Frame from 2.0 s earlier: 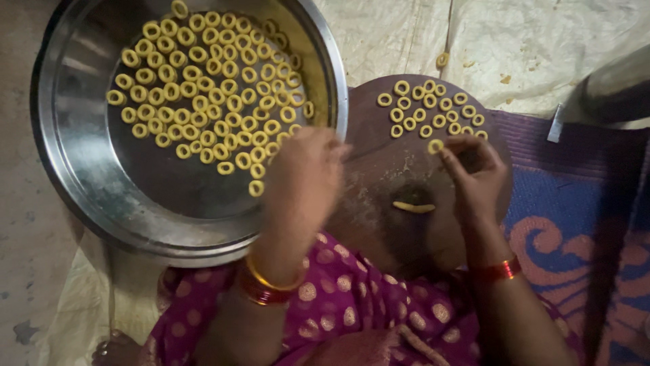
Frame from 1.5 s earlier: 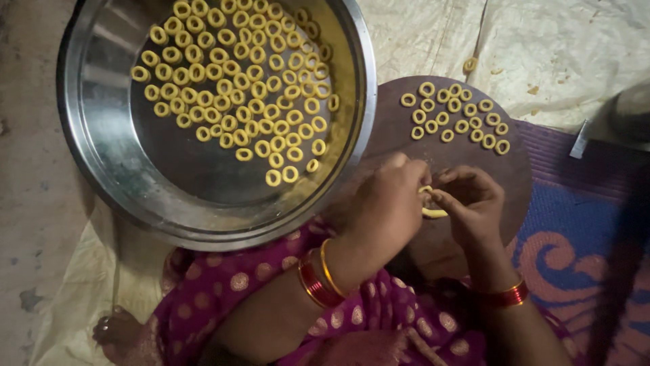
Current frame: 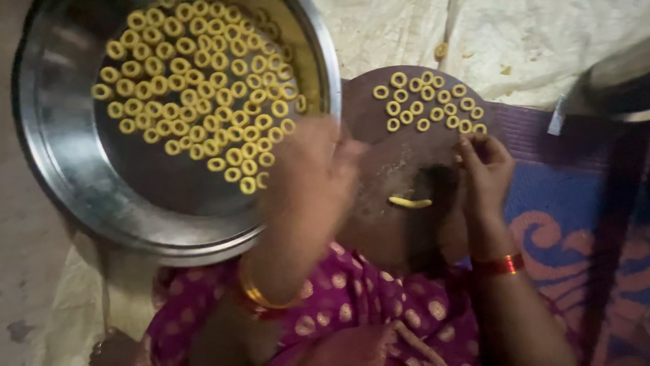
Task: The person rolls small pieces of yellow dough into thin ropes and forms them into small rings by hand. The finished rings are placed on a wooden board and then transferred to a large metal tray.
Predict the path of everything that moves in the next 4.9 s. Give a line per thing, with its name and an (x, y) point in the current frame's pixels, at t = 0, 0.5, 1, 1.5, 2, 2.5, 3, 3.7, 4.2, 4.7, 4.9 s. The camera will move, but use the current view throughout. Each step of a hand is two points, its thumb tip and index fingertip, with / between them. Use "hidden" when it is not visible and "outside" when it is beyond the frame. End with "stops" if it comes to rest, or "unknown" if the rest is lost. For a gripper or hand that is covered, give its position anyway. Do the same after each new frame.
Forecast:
yellow dough ring: (393, 125) (397, 121) (403, 124) (410, 128) (287, 128) (304, 124) (309, 120) stops
yellow dough ring: (422, 125) (422, 125) (427, 124) (428, 141) (427, 144) (424, 145) (426, 160) (363, 127) (305, 135) stops
left hand: (350, 161)/(332, 158) (396, 129)/(394, 125) (405, 131)/(401, 130) (412, 131)/(407, 133) (309, 112)/(301, 114) (303, 120)/(294, 126) (425, 169)/(415, 150) (360, 136)/(353, 131) (304, 132)/(302, 130) (292, 128)/(296, 122) (390, 146)/(388, 148)
right hand: (462, 140)/(463, 139) (449, 141)/(451, 137) (424, 156)/(431, 127) (428, 147)/(435, 138) (427, 149)/(435, 144) (426, 149)/(434, 144) (434, 159)/(435, 147) (436, 162)/(424, 146) (428, 158)/(419, 147) (437, 150)/(433, 143) (492, 132)/(496, 132)

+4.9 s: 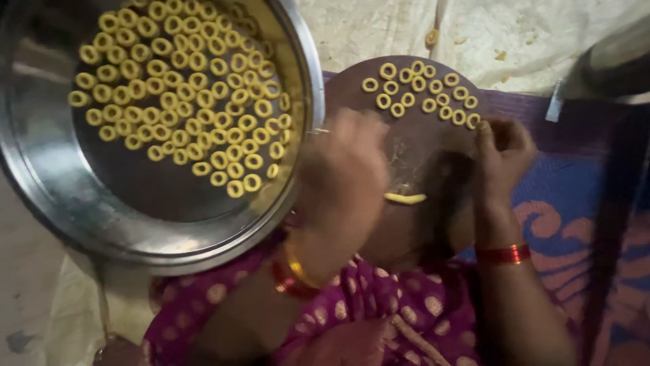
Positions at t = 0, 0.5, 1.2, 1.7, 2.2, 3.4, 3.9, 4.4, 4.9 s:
yellow dough ring: (397, 110) (402, 108) (429, 125) (237, 145) hidden hidden hidden hidden hidden
yellow dough ring: (474, 121) (479, 118) (475, 119) (474, 120) (475, 123) (316, 164) (284, 173) (257, 181) (234, 188)
left hand: (371, 145)/(369, 147) (393, 129)/(397, 112) (421, 125)/(421, 124) (231, 144)/(227, 144) (266, 151)/(261, 151) (305, 166)/(307, 159) (215, 182)/(209, 178) (269, 144)/(265, 148) (434, 109)/(431, 107)
right hand: (481, 123)/(485, 122) (475, 127)/(483, 123) (479, 125)/(487, 122) (477, 126)/(482, 124) (477, 128)/(482, 124) (430, 153)/(420, 141) (432, 140)/(426, 132) (475, 121)/(473, 118) (480, 118)/(482, 112)

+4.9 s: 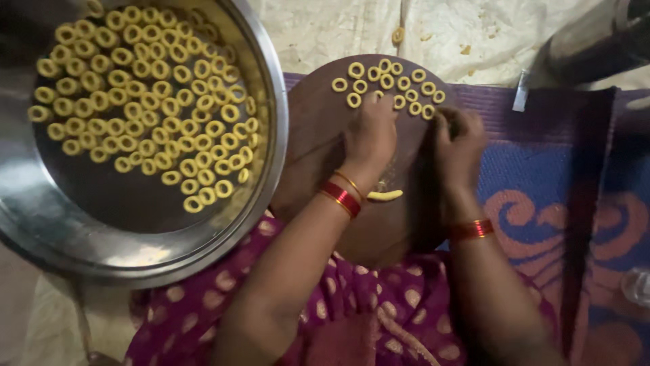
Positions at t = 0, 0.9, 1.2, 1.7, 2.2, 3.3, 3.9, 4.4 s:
yellow dough ring: (399, 102) (415, 91) (399, 125) (172, 160) hidden hidden hidden hidden
yellow dough ring: (429, 112) (430, 107) (404, 108) (304, 167) (206, 199) hidden hidden hidden
left hand: (394, 111)/(391, 109) (413, 105)/(415, 100) (398, 123)/(400, 117) (158, 165)/(161, 160) (167, 165)/(164, 166) (174, 150)/(161, 152) (144, 136)/(141, 144) (152, 142)/(147, 148)
right hand: (440, 117)/(442, 111) (430, 108)/(440, 100) (408, 124)/(413, 111) (304, 180)/(308, 167) (195, 199)/(197, 189) (411, 91)/(413, 85) (351, 83)/(346, 74) (359, 110)/(354, 103)

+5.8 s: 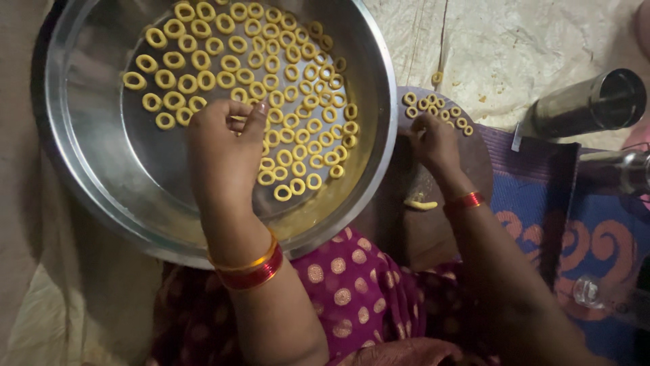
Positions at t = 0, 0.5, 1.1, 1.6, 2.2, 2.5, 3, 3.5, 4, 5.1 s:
bunch of yellow dough rings: (420, 132) (327, 132) (248, 166) (246, 172) (260, 181) (260, 181) (260, 181) (260, 181) hidden hidden
bunch of yellow dough rings: hidden hidden hidden (414, 103) (414, 103) (408, 95) (411, 107) (422, 90) (202, 170) (192, 169)
left hand: (264, 107)/(250, 118) (336, 146)/(333, 120) (214, 157)/(199, 151) (211, 156)/(207, 159) (232, 136)/(216, 145) (236, 133)/(223, 144) (239, 129)/(221, 142) (200, 134)/(189, 145) (149, 140)/(146, 150) (157, 146)/(153, 142)
right hand: (412, 130)/(414, 127) (335, 134)/(336, 117) (247, 169)/(235, 157) (248, 176)/(244, 170) (445, 100)/(443, 92) (414, 95)/(410, 83) (412, 108)/(414, 102) (420, 89)/(430, 85) (207, 166)/(203, 159) (208, 180)/(202, 179)

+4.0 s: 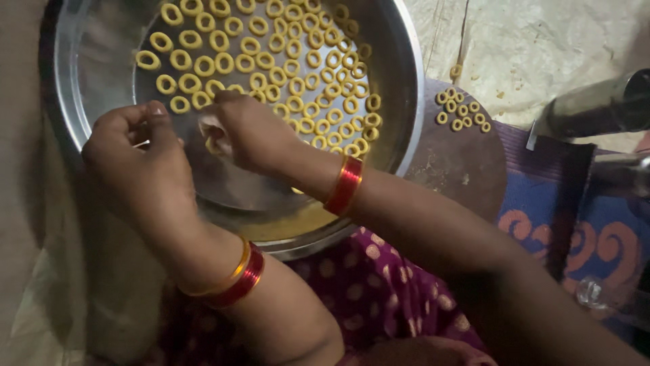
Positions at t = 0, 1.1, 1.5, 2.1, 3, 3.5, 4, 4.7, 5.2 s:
bunch of yellow dough rings: (447, 96) (447, 96) (443, 96) (439, 97) (363, 117) (236, 170) (242, 167) (238, 177) (237, 179)
left hand: (157, 106)/(153, 118) (165, 114)/(161, 109) (162, 109)/(161, 108) (174, 106)/(173, 104) (173, 104)/(169, 109) (170, 111)/(166, 118) (166, 107)/(164, 112) (170, 108)/(167, 113) (168, 103)/(165, 106)
right hand: (215, 141)/(211, 134) (215, 157)/(209, 155) (392, 92)/(392, 75) (437, 95)/(434, 86) (369, 115)/(368, 107) (236, 175)/(244, 162) (257, 163)/(249, 155) (254, 181)/(240, 170) (457, 92)/(452, 79)

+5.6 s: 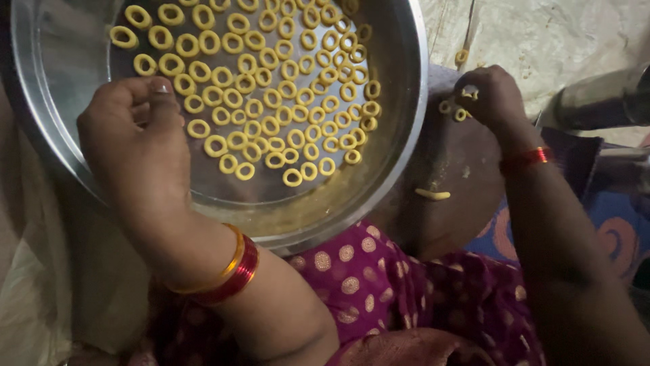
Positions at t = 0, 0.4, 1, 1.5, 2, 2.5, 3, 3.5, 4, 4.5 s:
bunch of yellow dough rings: (465, 95) (452, 103) (287, 166) (269, 178) (276, 184) (270, 180) (270, 180) (270, 180) hidden hidden
bunch of yellow dough rings: hidden hidden (459, 115) (459, 115) (459, 115) (459, 115) (462, 107) (450, 107) (249, 189) (248, 187)
left hand: (166, 81)/(163, 87) (162, 85)/(159, 83) (174, 80)/(169, 87) (162, 90)/(157, 90) (163, 89)/(157, 92) (159, 84)/(157, 92) (154, 81)/(155, 90) (148, 84)/(145, 90) (130, 88)/(135, 99) (125, 89)/(133, 102)
right hand: (458, 97)/(458, 88) (446, 103)/(450, 99) (287, 168)/(288, 155) (281, 172)/(270, 162) (290, 188)/(279, 178) (485, 85)/(485, 77) (465, 107)/(474, 94) (467, 105)/(479, 96) (248, 195)/(238, 186) (258, 191)/(248, 177)

